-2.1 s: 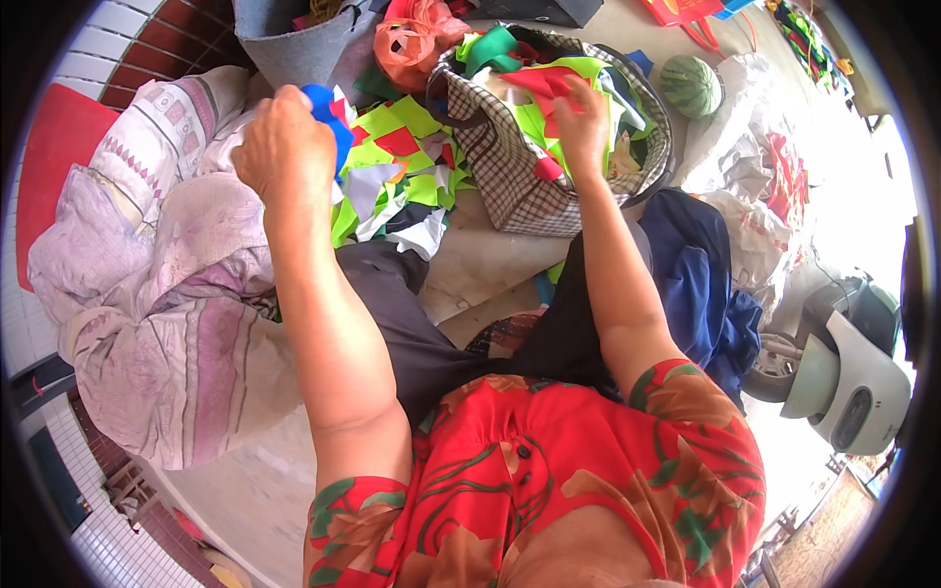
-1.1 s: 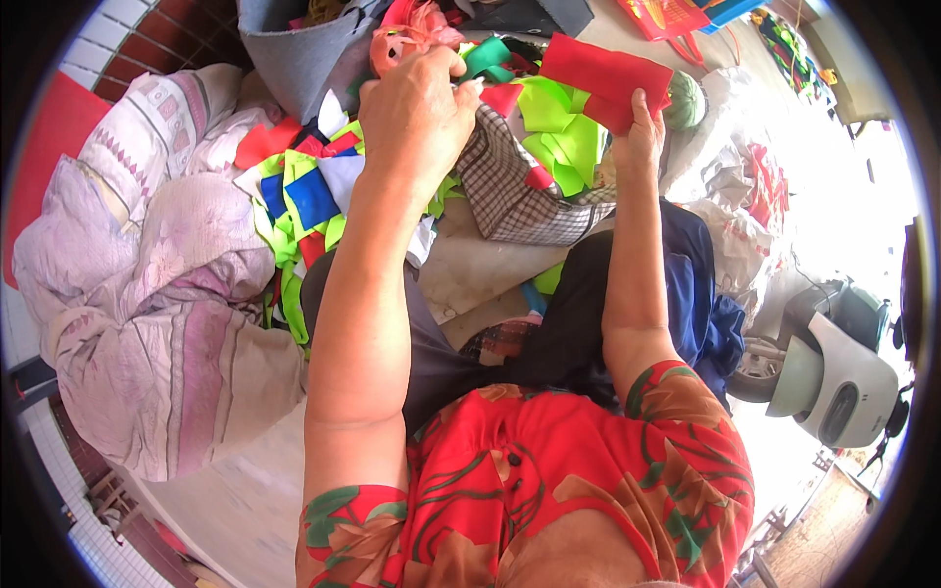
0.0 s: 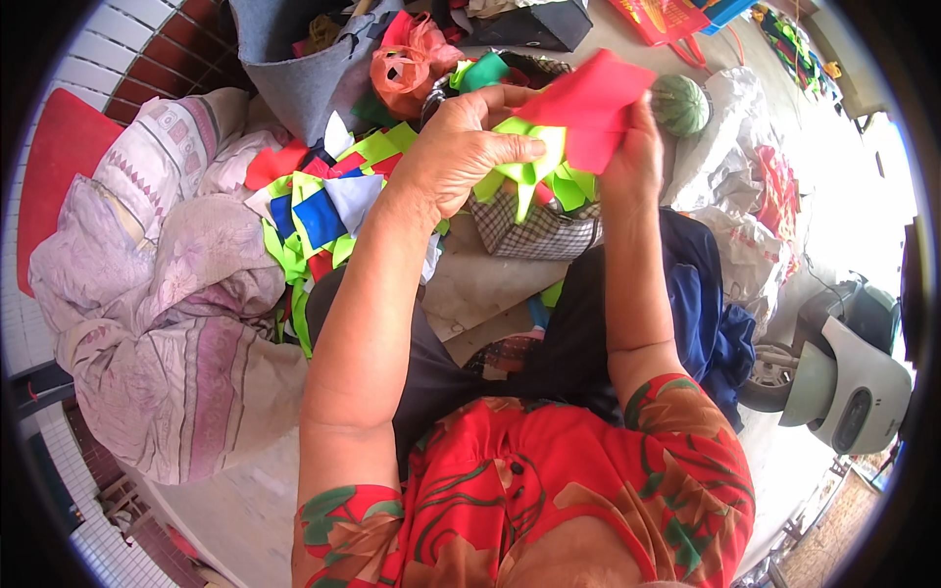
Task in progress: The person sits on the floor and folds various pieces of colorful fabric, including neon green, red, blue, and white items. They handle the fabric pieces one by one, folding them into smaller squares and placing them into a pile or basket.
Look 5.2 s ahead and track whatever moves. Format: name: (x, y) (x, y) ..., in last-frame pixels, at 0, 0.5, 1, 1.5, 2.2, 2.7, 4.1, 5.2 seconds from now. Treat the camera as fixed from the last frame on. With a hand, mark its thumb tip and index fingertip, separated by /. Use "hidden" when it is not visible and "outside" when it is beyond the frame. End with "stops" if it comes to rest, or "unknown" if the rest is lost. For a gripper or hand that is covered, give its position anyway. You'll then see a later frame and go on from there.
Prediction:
large red fabric piece: (591, 107) (646, 106) (653, 124) (544, 171) (547, 156) (552, 126) (470, 90) (507, 101)
neon green fabric piece: (526, 154) (565, 112) (500, 104) (505, 122) (503, 86) (517, 114) (517, 134) (591, 120)
left hand: (550, 144)/(550, 104) (520, 114)/(519, 114) (429, 58)/(442, 48) (489, 72)/(500, 63) (509, 97)/(496, 80) (563, 133)/(548, 119) (465, 65)/(515, 62) (502, 84)/(512, 77)
right hand: (646, 93)/(619, 75) (675, 95)/(659, 85) (694, 97)/(683, 99) (539, 109)/(530, 84) (571, 92)/(552, 73) (588, 87)/(576, 73) (541, 128)/(562, 54) (613, 87)/(597, 64)

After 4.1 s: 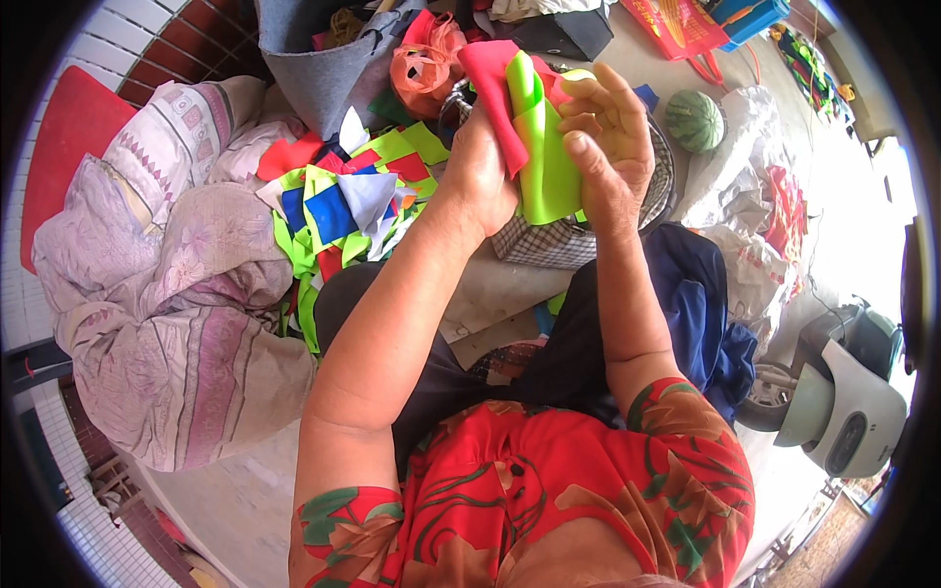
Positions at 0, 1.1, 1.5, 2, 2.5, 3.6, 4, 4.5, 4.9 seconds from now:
large red fabric piece: (497, 96) (533, 109) (505, 92) (483, 93) (519, 72) (322, 231) stops
neon green fabric piece: (543, 144) (614, 134) (566, 120) (541, 92) (576, 97) (358, 232) stops
long neon green fabric piece: hidden hidden hidden hidden hidden (563, 127) (563, 127) (560, 162) (556, 171)
left hand: (496, 70)/(544, 72) (532, 93)/(541, 86) (560, 119)/(553, 97) (520, 91)/(513, 75) (539, 106)/(534, 102) (446, 69)/(391, 41) (439, 67)/(396, 44) (420, 74)/(385, 55) (427, 64)/(401, 48)
right hand: (569, 142)/(593, 68) (638, 103)/(624, 79) (608, 121)/(599, 61) (556, 128)/(568, 76) (589, 101)/(578, 86) (475, 170)/(474, 153) (595, 149)/(577, 124) (562, 134)/(558, 124) (537, 131)/(532, 126)

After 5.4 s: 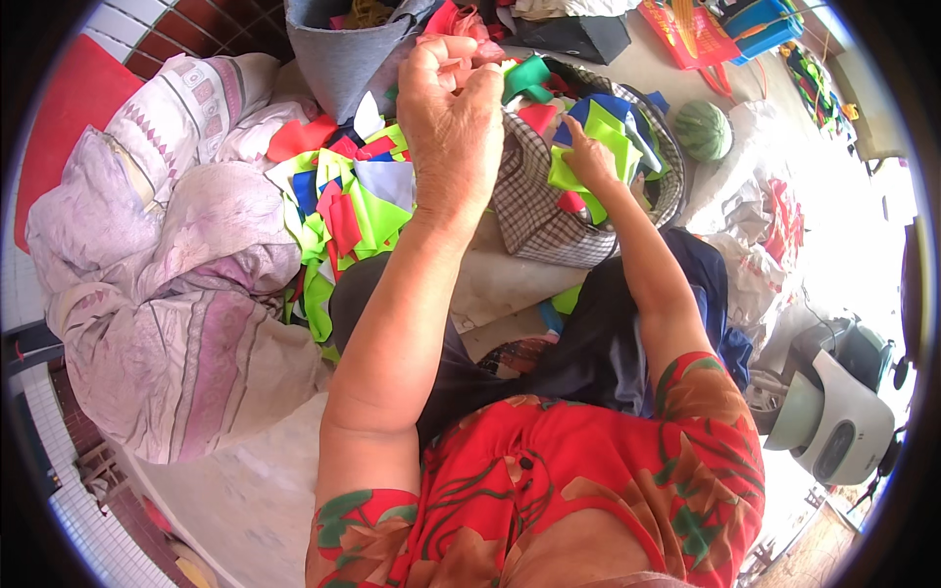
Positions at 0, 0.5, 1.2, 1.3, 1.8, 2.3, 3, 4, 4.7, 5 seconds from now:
red fabric square: (538, 116) (557, 97) (615, 154) (611, 133) (587, 135) (590, 186) (471, 65) (489, 58) (545, 122) (519, 84)
long neon green fabric piece: (573, 171) (576, 154) (607, 215) (608, 205) (621, 205) (623, 207) (520, 110) (544, 116) (571, 126) (553, 99)
neon green fabric square: (609, 135) (609, 135) (609, 135) (609, 135) (609, 135) (609, 135) (609, 135) (662, 135) (621, 141) (623, 133)
left hand: (495, 60)/(474, 45) (511, 59)/(491, 46) (587, 121)/(577, 118) (571, 111)/(561, 107) (533, 72)/(551, 79) (574, 101)/(583, 117) (494, 65)/(482, 41) (510, 76)/(507, 68) (536, 77)/(553, 72) (531, 72)/(540, 64)
right hand: (566, 150)/(565, 120) (578, 106)/(576, 105) (616, 121)/(590, 110) (619, 122)/(592, 108) (608, 156)/(586, 102) (605, 139)/(616, 81) (608, 146)/(618, 135) (690, 128)/(678, 112) (649, 110)/(625, 96) (672, 105)/(655, 91)

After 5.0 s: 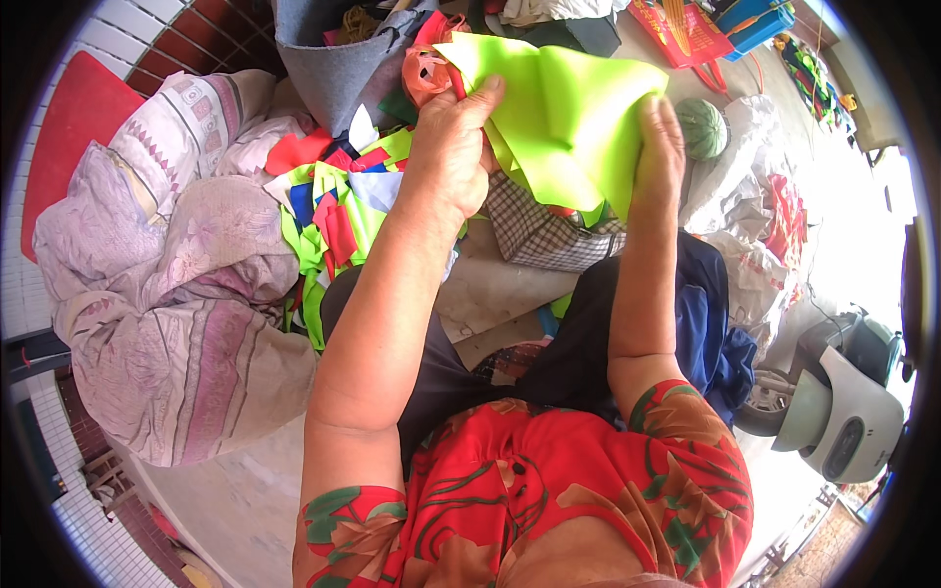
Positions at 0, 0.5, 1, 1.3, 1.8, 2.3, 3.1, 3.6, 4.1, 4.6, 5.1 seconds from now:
red fabric square: (457, 84) (464, 86) (458, 92) (411, 70) (384, 75) (413, 81) (449, 90) (457, 96) (452, 93) (280, 112) hidden
long neon green fabric piece: (497, 96) (532, 130) (534, 173) (511, 148) (480, 148) (515, 156) (538, 193) (538, 182) (524, 214) (371, 197) (344, 223)
neon green fabric square: (585, 125) (682, 113) (523, 98) (477, 60) (443, 59) (480, 63) (518, 63) (531, 91) (482, 80) (339, 108) hidden
neon green fabric scrap: (585, 188) (585, 188) (585, 188) (585, 188) (569, 170) (619, 114) (540, 126) (628, 112) (509, 150) (373, 158) hidden
left hand: (497, 74)/(510, 67) (502, 83)/(513, 77) (525, 107)/(515, 78) (474, 80)/(466, 60) (452, 67)/(440, 55) (479, 84)/(476, 66) (503, 78)/(518, 75) (525, 102)/(521, 84) (533, 108)/(520, 81) (336, 132)/(324, 106) (413, 97)/(393, 51)
right hand: (648, 97)/(631, 85) (700, 115)/(700, 104) (583, 157)/(556, 134) (598, 140)/(606, 132) (585, 147)/(593, 142) (655, 113)/(646, 105) (602, 134)/(591, 117) (612, 115)/(624, 88) (537, 154)/(543, 111) (616, 99)/(613, 91) (605, 153)/(622, 147)

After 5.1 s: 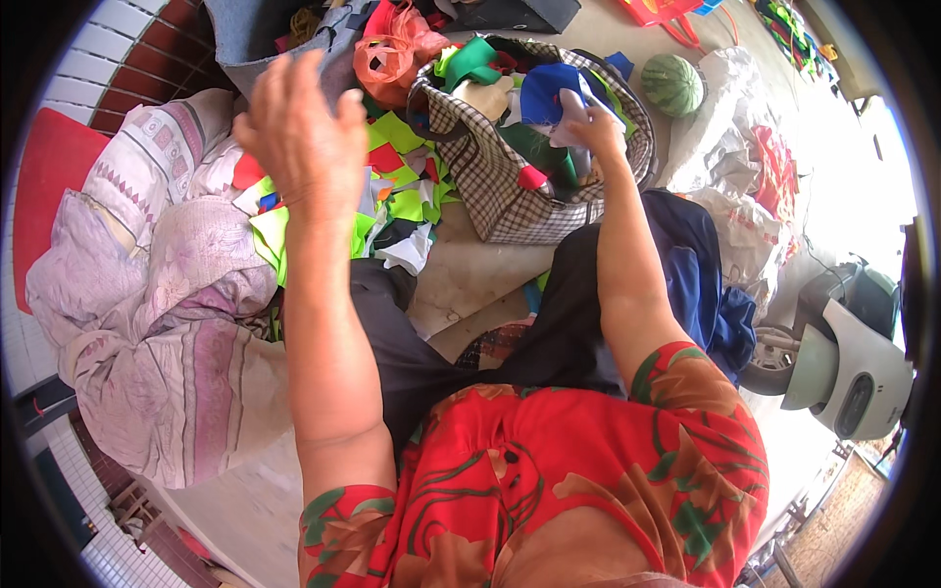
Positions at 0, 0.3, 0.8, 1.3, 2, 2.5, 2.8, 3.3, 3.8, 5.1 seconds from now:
pale pink fabric piece: (570, 121) (594, 85) (497, 101) (500, 104) (467, 91) (442, 99) (416, 86) (417, 91) (441, 98) (321, 57)
blue fabric piece: (547, 93) (547, 93) (547, 93) (547, 93) (547, 93) (547, 93) (540, 90) (560, 96) (539, 18) (402, 96)
left hand: (345, 94)/(315, 53) (437, 86)/(421, 59) (498, 103)/(478, 85) (472, 88)/(467, 91) (474, 71)/(471, 74) (435, 62)/(436, 48) (389, 48)/(397, 39) (392, 54)/(401, 41) (421, 63)/(428, 50) (379, 52)/(376, 35)
right hand: (573, 118)/(591, 110) (608, 81)/(593, 78) (527, 74)/(477, 79) (566, 75)/(481, 68) (494, 101)/(498, 84) (552, 72)/(573, 60) (560, 101)/(576, 93) (586, 90)/(597, 98) (602, 48)/(591, 32) (541, 157)/(554, 141)

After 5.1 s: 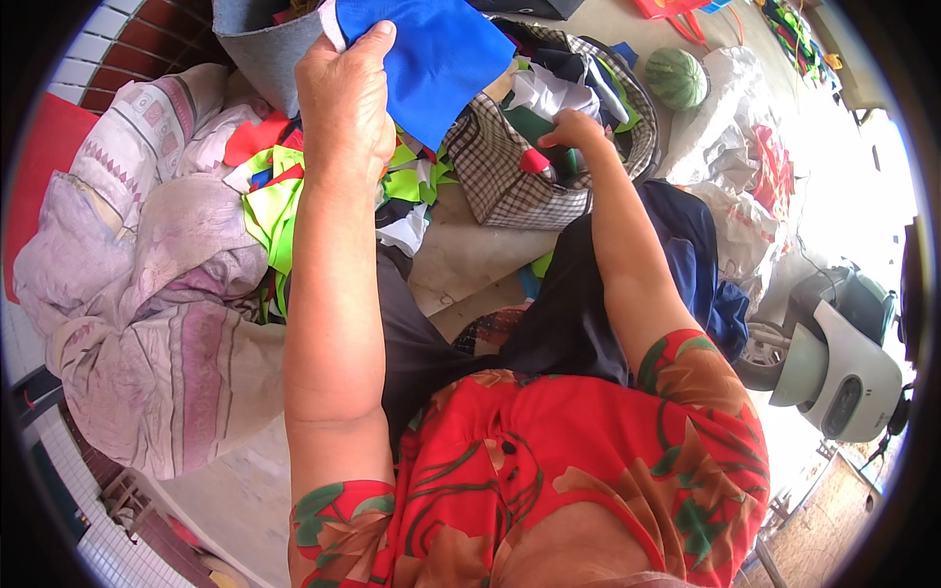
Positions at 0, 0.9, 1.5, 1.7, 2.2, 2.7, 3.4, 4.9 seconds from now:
pale pink fabric piece: (331, 24) (332, 25) (339, 18) (353, 15) (425, 13) hidden hidden hidden
blue fabric piece: (429, 62) (427, 53) (417, 52) (409, 51) (419, 8) (515, 58) (502, 49) hidden
dark green fabric piece: (541, 135) (584, 90) (643, 70) (656, 70) (524, 79) (470, 87) (446, 72) (325, 184)
small red fabric scrap: hidden (548, 141) (548, 141) (548, 141) (548, 141) (548, 141) (589, 80) (341, 155)
left hand: (394, 22)/(391, 5) (387, 22)/(390, 5) (391, 20)/outside (400, 19)/outside (463, 6)/outside (448, 33)/(424, 6) (433, 30)/(417, 5) (479, 32)/outside
right hand: (543, 143)/(556, 127) (626, 70)/(629, 70) (726, 45)/(704, 25) (739, 24)/outside outside (564, 51)/(562, 39) (612, 81)/(595, 66) (367, 163)/(376, 118)

